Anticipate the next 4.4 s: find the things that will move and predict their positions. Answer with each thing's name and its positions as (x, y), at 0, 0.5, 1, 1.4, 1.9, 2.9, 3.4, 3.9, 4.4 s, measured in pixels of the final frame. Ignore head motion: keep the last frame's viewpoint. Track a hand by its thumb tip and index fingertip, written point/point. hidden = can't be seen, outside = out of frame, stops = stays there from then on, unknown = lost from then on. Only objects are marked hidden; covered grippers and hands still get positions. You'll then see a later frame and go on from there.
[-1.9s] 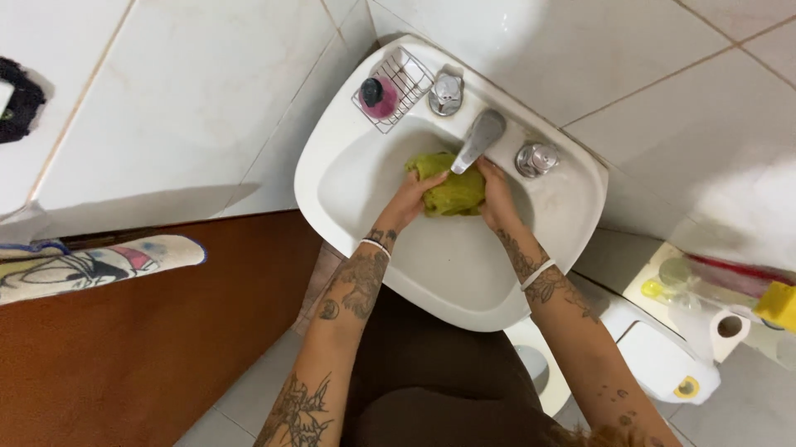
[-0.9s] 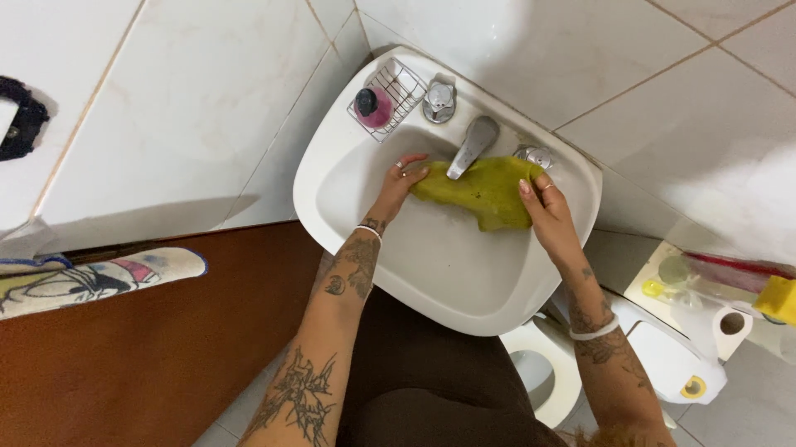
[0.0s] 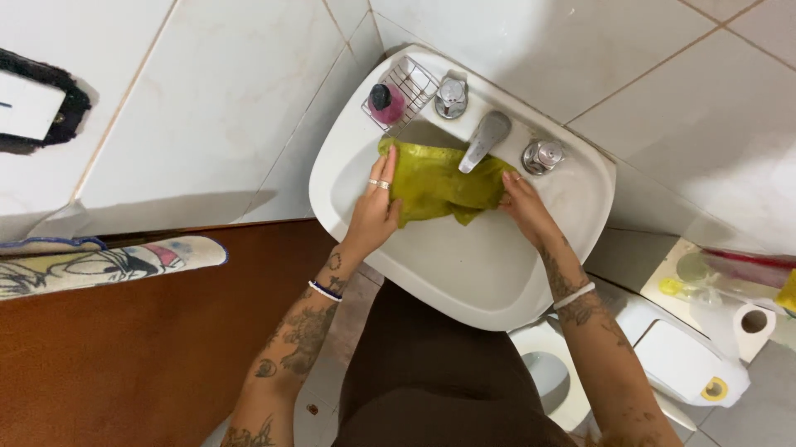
yellow-green cloth: (444, 184) (454, 184) (489, 208) (489, 218) (486, 222) (457, 211) (455, 209) (452, 200) (441, 210)
left hand: (397, 200)/(395, 144) (411, 196)/(399, 138) (444, 202)/(438, 164) (450, 180)/(438, 167) (455, 172)/(438, 161) (465, 231)/(463, 180) (454, 219)/(453, 212) (442, 196)/(448, 192) (457, 229)/(453, 220)
right hand: (500, 164)/(503, 164) (505, 182)/(506, 179) (536, 221)/(534, 208) (518, 231)/(524, 211) (514, 250)/(514, 241) (447, 218)/(445, 198) (472, 220)/(473, 217) (464, 213)/(470, 194) (475, 233)/(455, 214)

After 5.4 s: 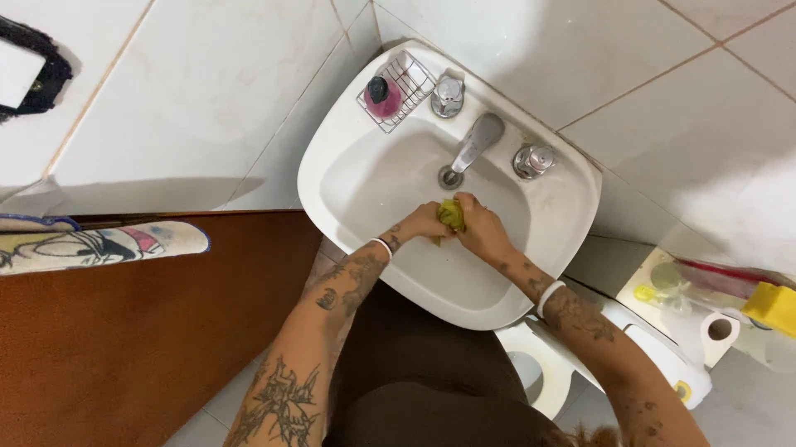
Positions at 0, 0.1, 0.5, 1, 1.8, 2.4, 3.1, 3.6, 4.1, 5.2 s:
yellow-green cloth: (450, 216) (446, 219) (453, 208) (447, 209) (456, 213) (460, 211) (454, 228) (420, 219) (392, 209) (434, 198)
left hand: (460, 239)/(447, 219) (462, 240)/(453, 229) (451, 219)/(444, 214) (443, 210)/(434, 212) (457, 230)/(444, 225) (449, 217)/(444, 215) (442, 218)/(449, 215) (408, 231)/(407, 216) (405, 216)/(393, 213) (435, 204)/(420, 184)
right hand: (459, 231)/(454, 202) (463, 229)/(447, 204) (456, 210)/(460, 206) (447, 219)/(449, 207) (465, 223)/(460, 210) (458, 223)/(463, 217) (448, 256)/(447, 237) (493, 203)/(489, 177) (509, 170)/(538, 145) (501, 176)/(533, 150)

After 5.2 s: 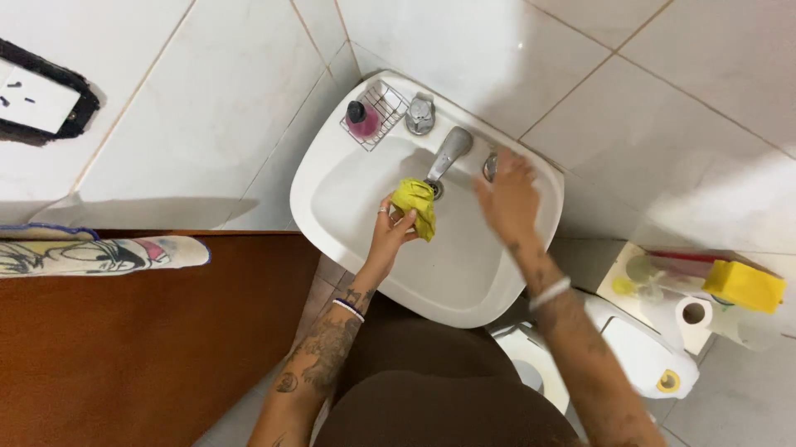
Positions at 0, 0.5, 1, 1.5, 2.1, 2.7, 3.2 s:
yellow-green cloth: (415, 206) (401, 234) (350, 288) (233, 421) (227, 392) outside outside
brown wooden door: (131, 341) (131, 341) (131, 341) (131, 341) (131, 341) (136, 315) (219, 335)
left hand: (416, 210)/(402, 195) (381, 217)/(385, 221) (322, 287)/(322, 255) (229, 406)/(222, 386) (202, 407)/(211, 403) outside outside/(276, 446)
right hand: (472, 181)/(498, 157) (412, 228)/(413, 208) (355, 277)/(353, 276) (203, 400)/(205, 392) (218, 375)/(177, 355) (213, 418)/(184, 388) outside

